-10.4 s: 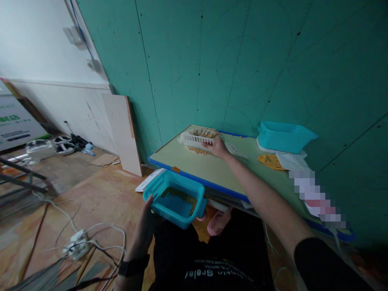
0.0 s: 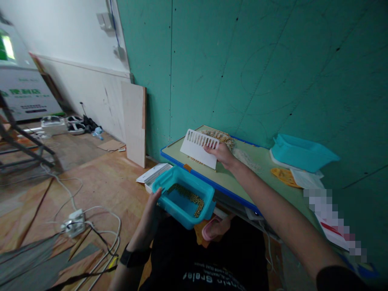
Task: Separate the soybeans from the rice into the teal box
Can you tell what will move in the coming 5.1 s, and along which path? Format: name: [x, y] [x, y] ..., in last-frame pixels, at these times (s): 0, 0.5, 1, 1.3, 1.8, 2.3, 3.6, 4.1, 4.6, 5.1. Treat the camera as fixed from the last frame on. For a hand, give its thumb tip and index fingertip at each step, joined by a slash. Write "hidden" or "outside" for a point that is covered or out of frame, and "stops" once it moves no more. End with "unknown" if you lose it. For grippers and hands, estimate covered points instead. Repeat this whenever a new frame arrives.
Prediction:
teal plastic box: hidden hidden [180, 192] [179, 192] [180, 191] [181, 191] [197, 205] [198, 206] [196, 207] [195, 205]
white slotted plastic scraper: [200, 148] [199, 149] [195, 150] [193, 151] [190, 152] [189, 154] [243, 175] [214, 172] [188, 171] [187, 165]
right hand: [200, 147]/[202, 146] [199, 149]/[201, 147] [196, 151]/[198, 151] [195, 151]/[194, 150] [191, 154]/[192, 152] [190, 155]/[192, 153] [247, 178]/[244, 179] [219, 179]/[212, 174] [192, 179]/[184, 171] [190, 172]/[184, 167]

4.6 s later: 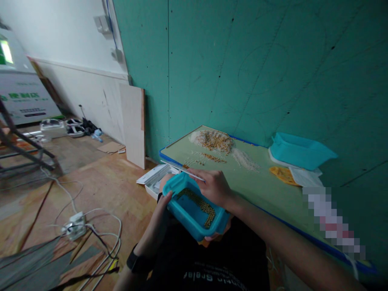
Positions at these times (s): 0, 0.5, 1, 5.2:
white slotted plastic scraper: [187, 171] [186, 166] [186, 162] [198, 154]
right hand: [190, 179]/[183, 172] [188, 172]/[182, 168] [196, 170]/[189, 166] [205, 162]/[203, 162]

